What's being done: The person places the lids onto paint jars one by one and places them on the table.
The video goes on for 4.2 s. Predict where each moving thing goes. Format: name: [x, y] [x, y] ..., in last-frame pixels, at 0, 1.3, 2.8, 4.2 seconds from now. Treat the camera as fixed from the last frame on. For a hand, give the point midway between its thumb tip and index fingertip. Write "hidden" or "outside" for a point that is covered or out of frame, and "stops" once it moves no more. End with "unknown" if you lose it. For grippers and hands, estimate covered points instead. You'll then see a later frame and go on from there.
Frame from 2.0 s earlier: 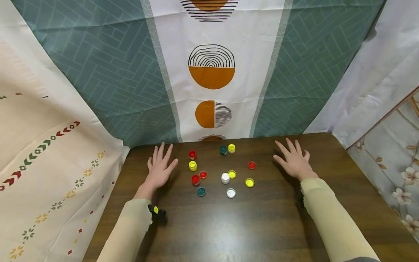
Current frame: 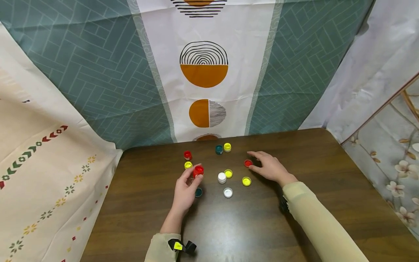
red paint jar: [198, 172] [211, 175] [215, 180] [217, 183]
red jar lid: [249, 164] [236, 158] [219, 178] [222, 182]
left hand: [199, 171] [210, 175] [214, 180] [215, 182]
right hand: [247, 160] [234, 159] [216, 180] [220, 184]

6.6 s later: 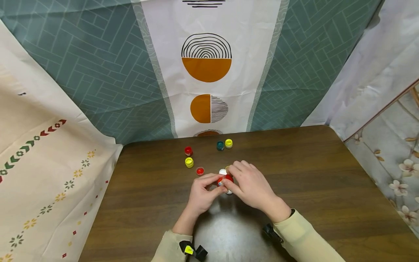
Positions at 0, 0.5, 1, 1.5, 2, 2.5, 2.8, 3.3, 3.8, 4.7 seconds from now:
red paint jar: [222, 183] [223, 183] [219, 191] [217, 203] [217, 205] stops
red jar lid: [228, 178] [228, 180] [219, 189] [217, 200] [217, 204] stops
right hand: [223, 179] [224, 181] [246, 172] [245, 178] [240, 180] [240, 182] [246, 176] [251, 169] stops

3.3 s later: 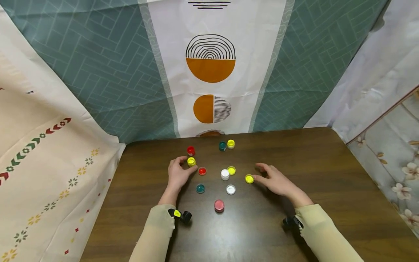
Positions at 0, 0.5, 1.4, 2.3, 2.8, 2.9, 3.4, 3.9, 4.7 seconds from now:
yellow paint jar: [191, 162] [191, 162] [186, 162] [195, 164] [199, 165] [200, 165] [211, 170] [218, 174] [219, 176]
yellow jar lid: [249, 178] [249, 178] [249, 178] [249, 178] [250, 180] [250, 180] [250, 161] [235, 161] [227, 173]
left hand: [189, 163] [191, 163] [186, 161] [192, 163] [196, 162] [198, 161] [207, 170] [215, 177] [215, 176]
right hand: [253, 169] [253, 171] [251, 171] [244, 181] [245, 181] [245, 179] [246, 162] [233, 163] [224, 174]

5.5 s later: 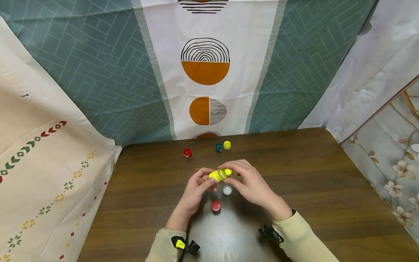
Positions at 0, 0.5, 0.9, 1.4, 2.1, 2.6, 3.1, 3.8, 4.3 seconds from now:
left hand: [213, 177] [214, 178] [214, 178] [217, 179] [216, 179] [216, 178] [220, 184] [216, 178] [218, 181]
right hand: [220, 176] [220, 177] [221, 179] [220, 180] [220, 178] [220, 180] [226, 183] stops

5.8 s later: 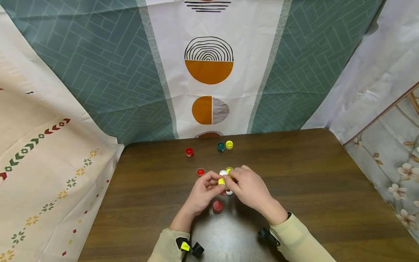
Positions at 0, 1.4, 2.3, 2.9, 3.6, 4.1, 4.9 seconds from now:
yellow paint jar: [221, 182] [201, 201] [206, 207] stops
red paint jar: [189, 152] [189, 152] [189, 152] [189, 152] [189, 152] [188, 152] [179, 165]
left hand: [223, 185] [202, 203] [207, 209] [199, 199] [184, 153] [187, 153] [180, 166]
right hand: [227, 183] [247, 177] [244, 180] [245, 180] [238, 177] [235, 176] [212, 168]

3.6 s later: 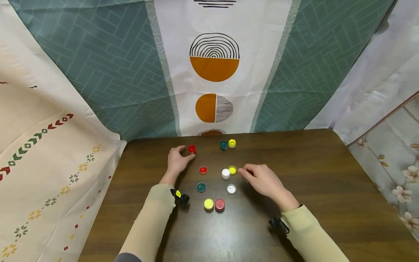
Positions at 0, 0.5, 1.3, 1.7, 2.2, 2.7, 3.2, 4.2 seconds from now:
red paint jar: [192, 150] [191, 150] [183, 163] [180, 168] [180, 169] [181, 169] [184, 169] [204, 171]
red jar lid: [203, 170] [203, 170] [203, 170] [203, 170] [203, 170] [203, 172] [206, 161] [212, 168]
left hand: [187, 151] [190, 150] [183, 164] [179, 170] [179, 171] [180, 171] [182, 171] [201, 172]
right hand: [241, 176] [238, 175] [215, 166] [207, 167] [198, 172] [199, 172] [202, 164] [208, 168]

